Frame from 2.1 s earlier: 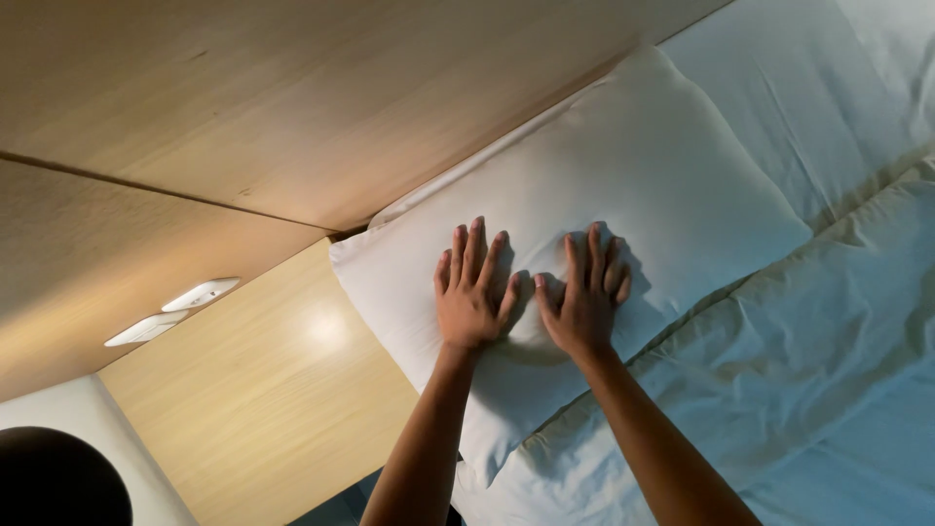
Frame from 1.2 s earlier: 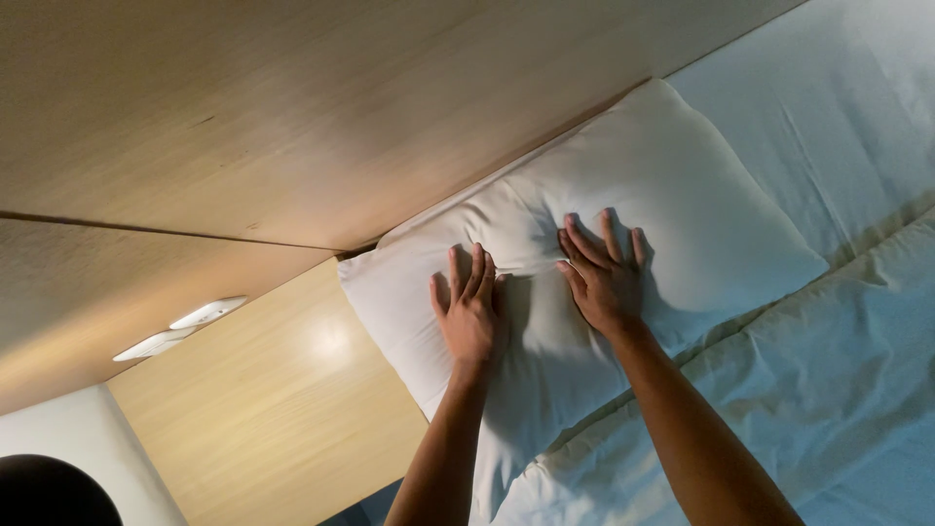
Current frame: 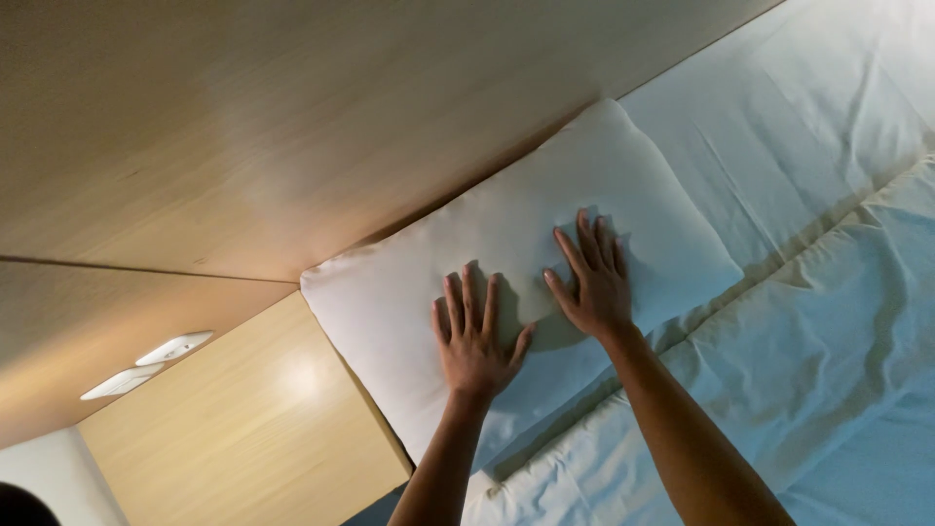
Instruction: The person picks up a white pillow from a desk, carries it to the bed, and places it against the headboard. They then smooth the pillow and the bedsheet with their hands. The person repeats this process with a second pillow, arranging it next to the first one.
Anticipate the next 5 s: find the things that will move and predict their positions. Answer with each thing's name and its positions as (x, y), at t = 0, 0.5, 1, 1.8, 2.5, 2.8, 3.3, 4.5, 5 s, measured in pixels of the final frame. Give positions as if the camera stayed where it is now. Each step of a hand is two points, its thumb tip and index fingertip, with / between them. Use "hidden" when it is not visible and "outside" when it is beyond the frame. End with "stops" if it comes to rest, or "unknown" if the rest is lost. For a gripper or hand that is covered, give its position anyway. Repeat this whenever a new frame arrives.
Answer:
white pillow: (519, 278) (517, 271) (522, 280) (521, 297) (545, 301) (543, 306) (542, 274) (532, 264) (523, 271)
left hand: (530, 326)/(492, 274) (528, 318)/(492, 273) (526, 325)/(499, 279) (548, 366)/(547, 337) (559, 365)/(547, 330) (524, 309)/(505, 269) (517, 313)/(497, 276) stops
right hand: (549, 271)/(561, 226) (541, 269)/(554, 224) (549, 290)/(562, 242) (579, 349)/(573, 319) (606, 354)/(607, 320) (600, 315)/(603, 273) (519, 276)/(518, 224) (502, 283)/(506, 243) (507, 282)/(509, 243)

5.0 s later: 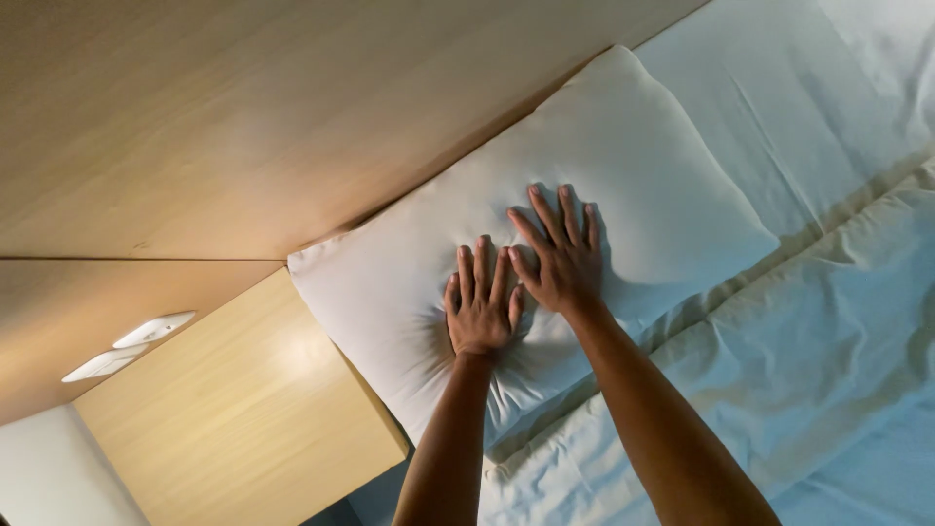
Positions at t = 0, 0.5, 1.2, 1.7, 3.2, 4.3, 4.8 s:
white pillow: (529, 241) (521, 257) (500, 258) (500, 258) (500, 258) (500, 258) (517, 245)
left hand: (518, 289)/(501, 248) (515, 349)/(500, 307) (509, 449)/(497, 393) (549, 519)/(543, 464) outside/(533, 492) (493, 256)/(490, 193) (516, 232)/(520, 176)
right hand: (513, 252)/(515, 209) (508, 316)/(509, 276) (579, 428)/(592, 376) (735, 510)/(793, 463) outside (569, 316)/(620, 275) (545, 269)/(594, 240)

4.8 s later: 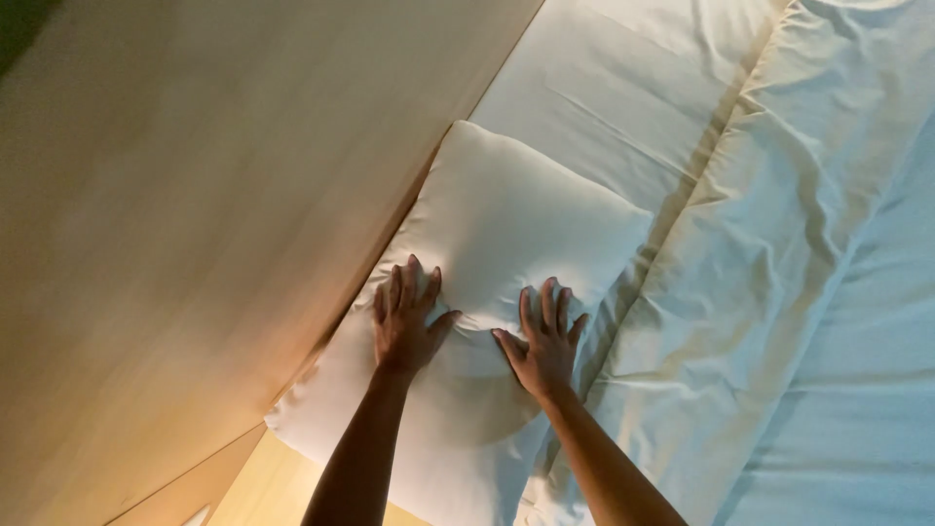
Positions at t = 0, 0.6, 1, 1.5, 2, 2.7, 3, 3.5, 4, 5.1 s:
white pillow: (465, 321) (464, 319) (483, 301) (486, 282) (488, 285) (483, 298) (483, 298) (483, 298) (483, 284) (485, 288)
left hand: (456, 315)/(436, 269) (444, 286)/(446, 265) (460, 252)/(464, 234) (499, 298)/(486, 255) (505, 337)/(494, 294) (496, 368)/(486, 325) (489, 405)/(475, 359) (507, 460)/(485, 418) (527, 437)/(498, 389) (538, 433)/(527, 414)
right hand: (496, 333)/(525, 291) (516, 308)/(513, 288) (545, 283)/(540, 261) (512, 310)/(540, 261) (512, 323)/(534, 277) (593, 382)/(611, 332) (610, 425)/(630, 372) (602, 446)/(604, 397) (555, 408)/(539, 365) (556, 403)/(544, 371)

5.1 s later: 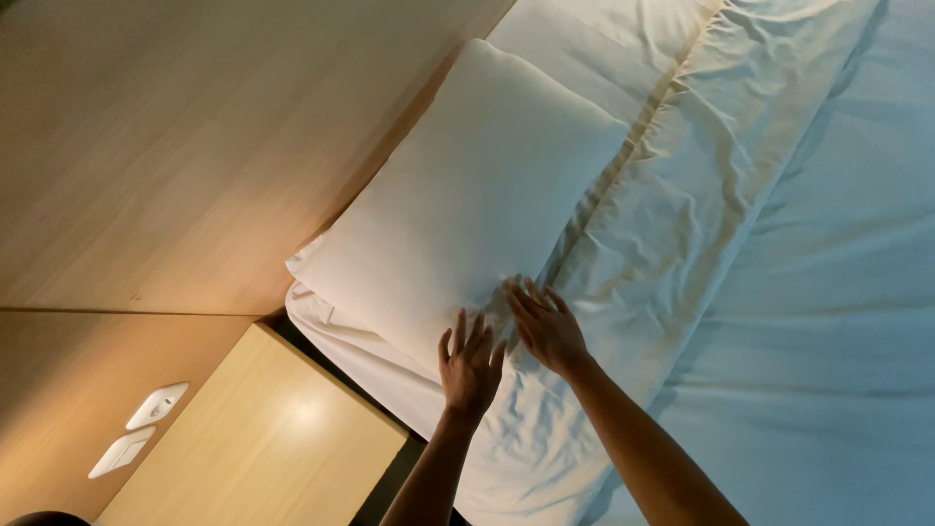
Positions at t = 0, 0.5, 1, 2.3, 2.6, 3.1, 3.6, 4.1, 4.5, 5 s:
left hand: (500, 344)/(491, 328) (527, 332)/(520, 293) (731, 377)/(758, 323) outside outside outside outside outside outside outside
right hand: (519, 323)/(509, 293) (610, 348)/(619, 305) (882, 475)/outside outside outside outside outside outside outside outside

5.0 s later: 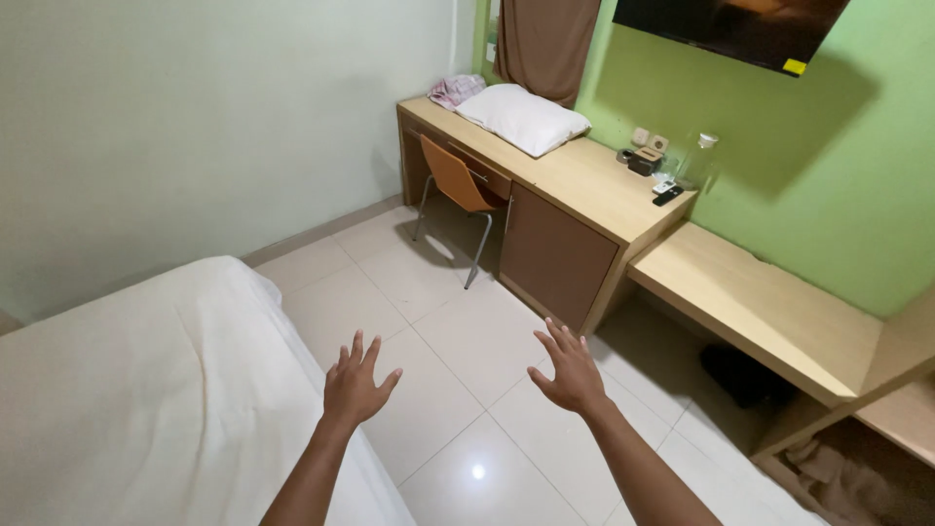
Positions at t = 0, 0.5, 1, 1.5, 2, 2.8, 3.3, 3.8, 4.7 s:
left hand: (399, 373)/(377, 337) (455, 304)/(432, 277) (460, 258)/(438, 239) (432, 200)/(413, 185) (425, 167)/(410, 154) (422, 143)/(413, 131) (425, 146)/(427, 136) (428, 167)/(441, 154) (438, 169)/(451, 160)
right hand: (530, 370)/(536, 332) (546, 300)/(548, 270) (541, 241)/(540, 216) (508, 188)/(508, 166) (489, 164)/(491, 145) (479, 144)/(486, 133) (456, 157)/(468, 149) (441, 173)/(458, 163) (456, 172)/(465, 165)

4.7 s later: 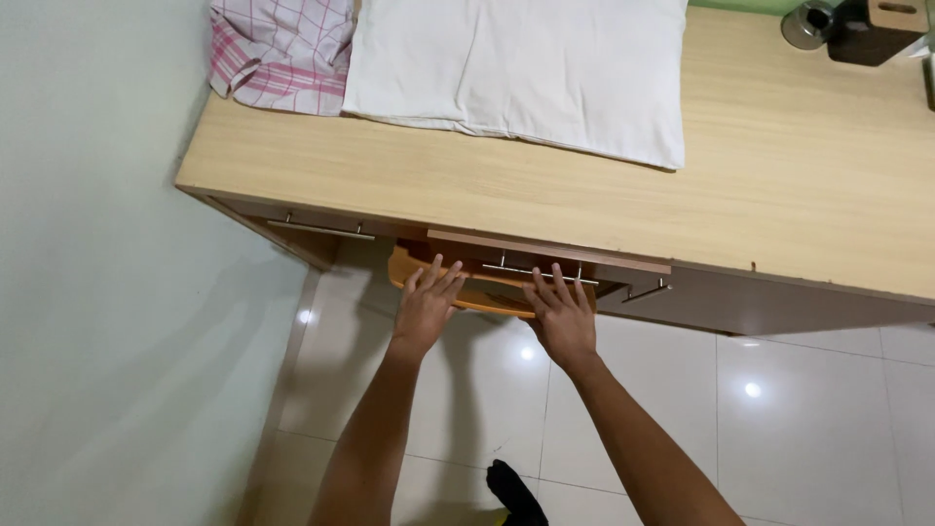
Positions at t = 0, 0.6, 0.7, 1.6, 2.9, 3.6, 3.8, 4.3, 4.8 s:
orange chair with metal legs: (491, 295) (492, 284) (492, 285) (490, 281) (509, 284) hidden hidden hidden hidden
left hand: (453, 309)/(464, 273) (459, 291)/(468, 258) (460, 289)/(469, 258) (462, 286)/(469, 257) (495, 182)/(479, 148) (527, 67)/(508, 28) (522, 74)/(507, 36) (515, 76)/(505, 40) (521, 67)/(511, 38)
right hand: (524, 318)/(525, 282) (534, 303)/(527, 267) (535, 302)/(526, 266) (532, 299)/(527, 263) (545, 184)/(568, 145) (554, 70)/(582, 30) (551, 74)/(579, 33) (551, 74)/(578, 34) (560, 64)/(573, 44)

